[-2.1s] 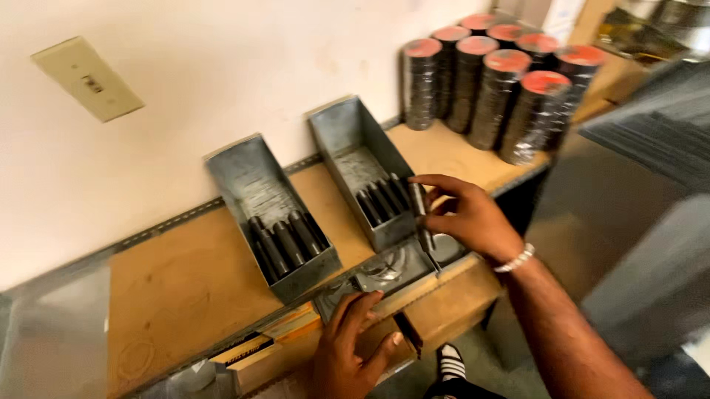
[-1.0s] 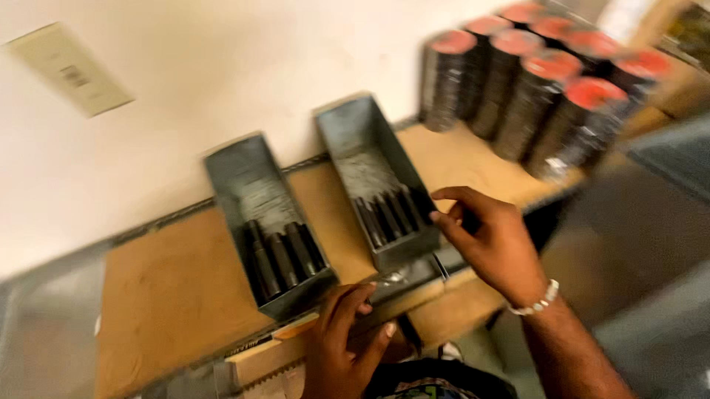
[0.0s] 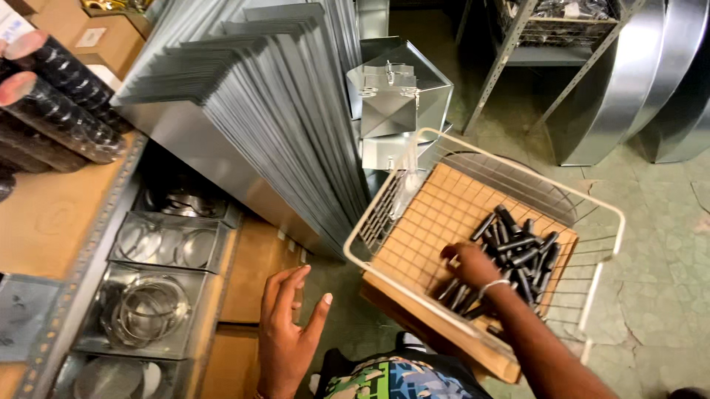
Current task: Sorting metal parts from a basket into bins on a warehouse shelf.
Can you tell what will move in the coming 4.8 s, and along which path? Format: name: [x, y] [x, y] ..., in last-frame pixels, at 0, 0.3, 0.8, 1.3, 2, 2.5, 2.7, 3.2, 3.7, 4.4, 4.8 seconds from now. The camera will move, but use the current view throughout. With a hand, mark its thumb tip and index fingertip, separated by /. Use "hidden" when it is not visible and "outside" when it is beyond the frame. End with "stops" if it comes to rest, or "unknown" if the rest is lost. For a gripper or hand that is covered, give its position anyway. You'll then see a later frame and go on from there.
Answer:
black metal pipe nipple: hidden [433, 288] [431, 242] [265, 253] outside outside outside stops
black metal pipe nipple: hidden hidden hidden hidden hidden hidden hidden hidden hidden [447, 284] [444, 261]
left hand: [324, 298]/[312, 270] [346, 301]/[330, 278] [307, 309]/[291, 287] [155, 372]/[136, 350] outside outside outside [71, 373]/[49, 352] [223, 325]/[212, 296] [379, 305]/[370, 279] [334, 312]/[323, 288]
right hand: [448, 265]/[442, 258] [433, 296]/[428, 287] [425, 238]/[425, 226] [265, 241]/[257, 231] outside outside outside [131, 250]/[116, 231] [419, 209]/[416, 195] [448, 291]/[441, 282] [448, 263]/[444, 260]

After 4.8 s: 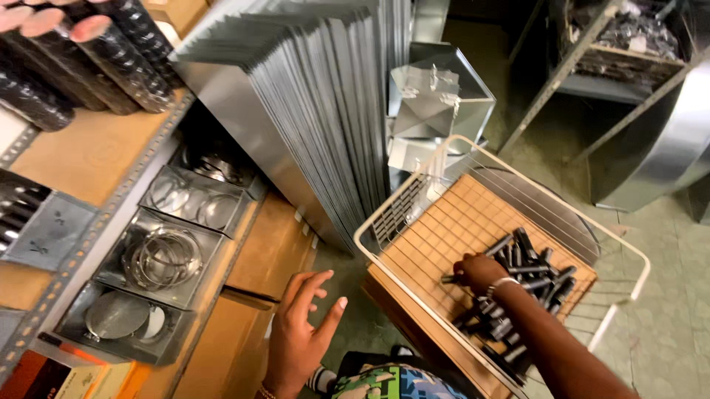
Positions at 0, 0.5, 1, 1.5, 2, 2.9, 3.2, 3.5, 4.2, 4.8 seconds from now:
black metal pipe nipple: [457, 279] [344, 234] [130, 198] [23, 215] [14, 214] stops
black metal pipe nipple: hidden hidden hidden hidden hidden hidden hidden [463, 308] [362, 221] [95, 204]
left hand: [340, 301]/[334, 277] [223, 300]/[214, 275] [97, 310]/[91, 292] [46, 299]/[35, 294] [30, 304]/[29, 294] [273, 255]/[271, 231] [350, 261]/[347, 239] [366, 271]/[359, 251] [251, 277]/[241, 254] [85, 314]/[72, 296]
right hand: [460, 282]/[458, 278] [342, 234]/[335, 229] [123, 197]/[111, 165] [10, 221]/outside outside [448, 232]/[447, 221] [473, 295]/[463, 290] [466, 317]/[456, 314] [368, 226]/[364, 213] [120, 210]/[100, 175]

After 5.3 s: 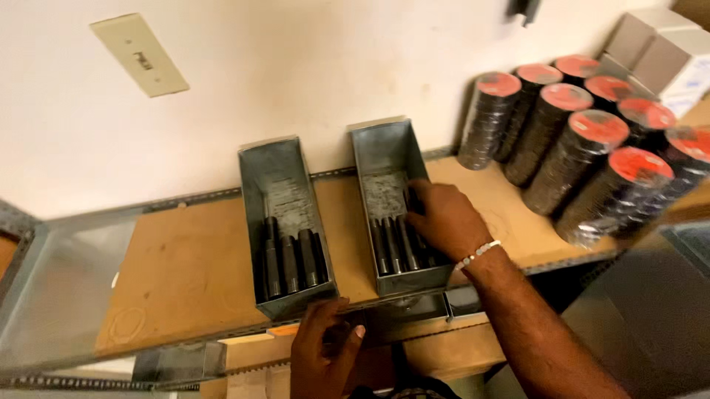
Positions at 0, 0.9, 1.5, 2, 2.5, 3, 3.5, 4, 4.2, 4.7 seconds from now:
black metal pipe nipple: [414, 211] [419, 238] stops
black metal pipe nipple: hidden hidden hidden outside outside outside [465, 294] [431, 223] [430, 234] [437, 234]
left hand: [359, 327]/[351, 303] outside/[408, 378] outside outside outside outside [354, 391]/[358, 366] [368, 334]/[366, 314] [367, 333]/[365, 312] [379, 358]/[384, 331]
right hand: [410, 220]/[409, 189] outside outside outside outside outside [459, 284]/[464, 240] [431, 220]/[435, 204] [437, 221]/[446, 213] [448, 247]/[448, 237]

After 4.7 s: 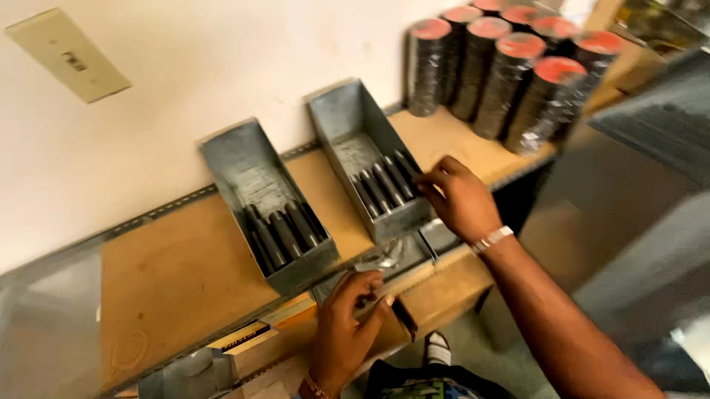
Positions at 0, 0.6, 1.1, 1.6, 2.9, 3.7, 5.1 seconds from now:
black metal pipe nipple: hidden hidden hidden outside [553, 360] [345, 164] hidden
left hand: [387, 296]/[383, 274] [482, 371]/[481, 342] outside outside [435, 367]/[432, 340] [349, 295]/[338, 277] outside/[571, 390]
right hand: [418, 187]/[416, 180] [646, 358]/[643, 339] outside outside [553, 348]/[545, 302] [339, 149]/[343, 144] outside

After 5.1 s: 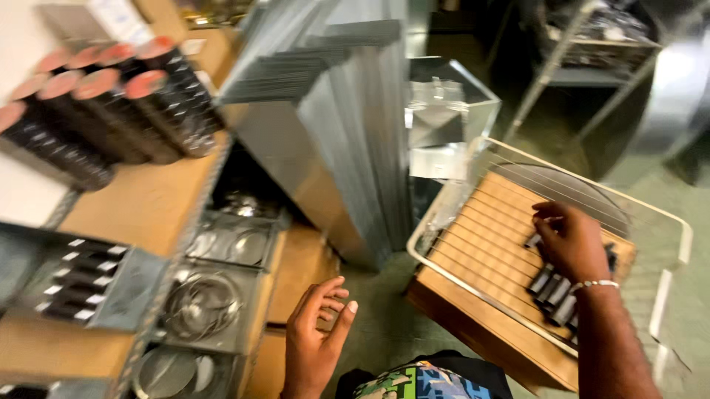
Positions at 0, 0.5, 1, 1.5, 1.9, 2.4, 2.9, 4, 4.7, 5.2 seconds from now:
thick black metal pipe nipple: hidden [531, 285] [522, 269] [437, 241] [243, 325] outside outside hidden hidden hidden
black metal pipe nipple: hidden hidden hidden hidden hidden hidden hidden [502, 240] [502, 257] [480, 228]
left hand: [351, 304]/[344, 282] [461, 289]/[450, 271] [459, 302]/[444, 286] [364, 332]/[351, 314] outside outside outside [361, 280]/[351, 261] [430, 252]/[415, 239] [333, 299]/[320, 284]
right hand: [536, 222]/[532, 211] [537, 285]/[521, 281] [527, 275]/[517, 274] [442, 235]/[432, 229] [254, 303]/[231, 277] outside outside [475, 185]/[472, 175] [504, 256]/[506, 249] [483, 236]/[495, 210]

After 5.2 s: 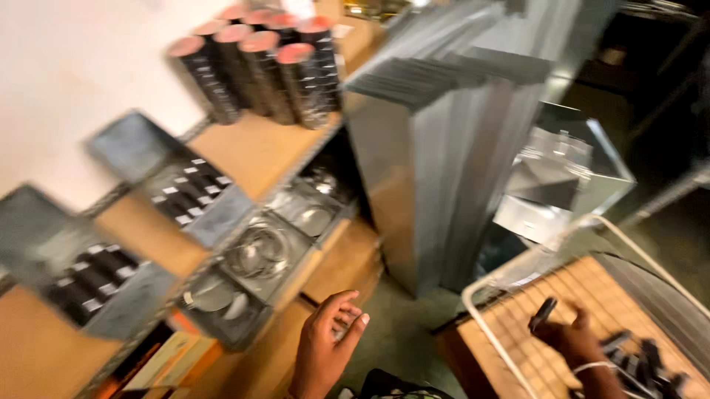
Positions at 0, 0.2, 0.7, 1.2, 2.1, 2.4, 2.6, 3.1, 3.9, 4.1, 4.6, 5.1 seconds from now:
black metal pipe nipple: [543, 316] [494, 258] [222, 166] [185, 193] hidden hidden hidden hidden hidden hidden hidden hidden
thick black metal pipe nipple: hidden hidden hidden hidden hidden hidden hidden [565, 379] [519, 298] [444, 263] [144, 224] [116, 254]
left hand: [365, 317]/[359, 297] [320, 323]/[313, 303] [244, 316]/[241, 303] [216, 303]/[200, 295] [241, 292]/[237, 275] [318, 290]/[312, 264] [360, 297]/[358, 272] [456, 320]/[450, 297] [386, 313]/[374, 285] [324, 311]/[303, 280] [198, 331]/[175, 315] [147, 361]/[114, 360]
right hand: [543, 325]/[570, 305] [501, 280]/[512, 234] [235, 173]/[219, 137] [167, 189]/[162, 178] [271, 158]/[270, 150] [460, 219]/[459, 216] [561, 277]/[563, 270] [569, 382]/[556, 373] [518, 298]/[516, 279] [450, 263]/[448, 242] [134, 216]/[126, 190] [93, 240]/[94, 243]

